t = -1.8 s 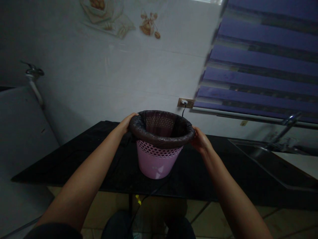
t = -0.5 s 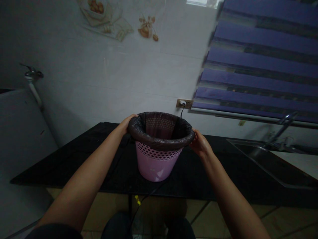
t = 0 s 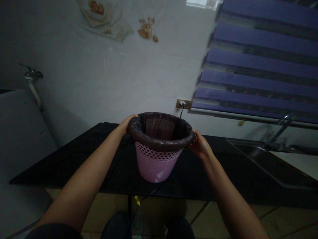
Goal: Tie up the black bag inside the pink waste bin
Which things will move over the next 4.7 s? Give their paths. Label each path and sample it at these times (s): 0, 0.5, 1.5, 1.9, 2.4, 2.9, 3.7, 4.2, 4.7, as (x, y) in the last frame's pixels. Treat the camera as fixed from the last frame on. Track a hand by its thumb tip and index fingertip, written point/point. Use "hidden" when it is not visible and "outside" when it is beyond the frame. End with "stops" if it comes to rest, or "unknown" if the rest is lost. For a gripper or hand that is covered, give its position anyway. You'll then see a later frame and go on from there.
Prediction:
left hand: (139, 116)/(139, 118) (138, 116)/(140, 118) (139, 116)/(140, 118) (139, 116)/(141, 118) (139, 116)/(141, 118) (139, 116)/(140, 119) (138, 113)/(142, 119) (135, 117)/(140, 120) (136, 128)/(137, 131)
right hand: (190, 128)/(193, 135) (190, 129)/(193, 135) (190, 129)/(192, 135) (191, 129)/(193, 135) (191, 129)/(193, 135) (191, 130)/(193, 135) (191, 130)/(193, 136) (194, 130)/(194, 138) (190, 137)/(194, 142)

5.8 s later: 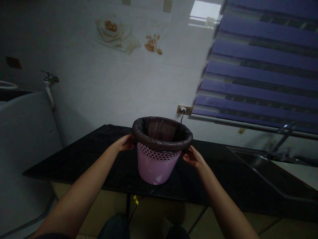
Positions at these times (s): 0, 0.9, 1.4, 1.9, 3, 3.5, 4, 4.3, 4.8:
right hand: (185, 143)/(186, 148) (187, 143)/(187, 144) (187, 143)/(187, 144) (188, 142)/(188, 143) (193, 140)/(193, 140) (195, 138)/(196, 137) (197, 136)/(197, 135) (197, 135)/(198, 134) (199, 132)/(199, 131)

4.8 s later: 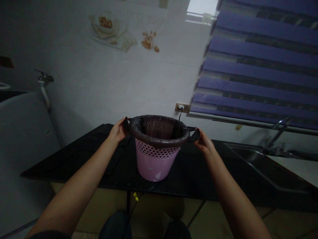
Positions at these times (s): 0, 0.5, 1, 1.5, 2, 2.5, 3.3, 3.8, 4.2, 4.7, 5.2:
left hand: (126, 119)/(128, 118) (126, 118)/(128, 118) (127, 117)/(128, 117) (127, 116)/(129, 117) (127, 117)/(128, 116) (126, 119)/(126, 119) (123, 121)/(122, 121) (138, 135)/(140, 130) (139, 137)/(141, 133) stops
right hand: (197, 130)/(196, 128) (198, 126)/(197, 125) (196, 124)/(197, 124) (198, 123)/(196, 123) (196, 124)/(196, 123) (197, 127)/(197, 127) (199, 129)/(201, 127) (183, 140)/(181, 136) (181, 142)/(180, 139) stops

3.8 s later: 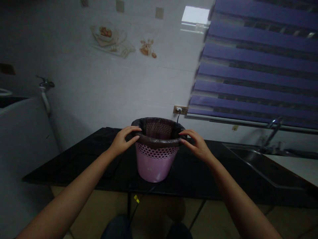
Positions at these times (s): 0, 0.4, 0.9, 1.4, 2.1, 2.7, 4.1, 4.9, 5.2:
left hand: (138, 136)/(140, 131) (139, 138)/(141, 134) (139, 139)/(142, 135) (140, 140)/(142, 136) (141, 137)/(141, 135) (140, 135)/(141, 135) (140, 130)/(141, 130) (142, 127)/(142, 128) (142, 126)/(142, 127)
right hand: (181, 139)/(179, 135) (180, 142)/(179, 138) (180, 142)/(180, 138) (180, 142)/(179, 138) (180, 142)/(179, 139) (180, 141)/(180, 139) (182, 135)/(181, 136) (184, 132)/(182, 134) (184, 131)/(182, 134)

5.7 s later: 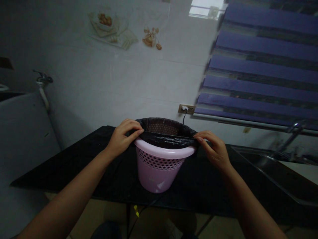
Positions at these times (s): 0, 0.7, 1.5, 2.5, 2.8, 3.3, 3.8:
left hand: (143, 130)/(142, 132) (142, 126)/(141, 128) (144, 114)/(143, 114) (144, 119)/(144, 123) stops
right hand: (197, 137)/(193, 139) (197, 135)/(195, 138) (187, 122)/(188, 125) (182, 123)/(182, 129) stops

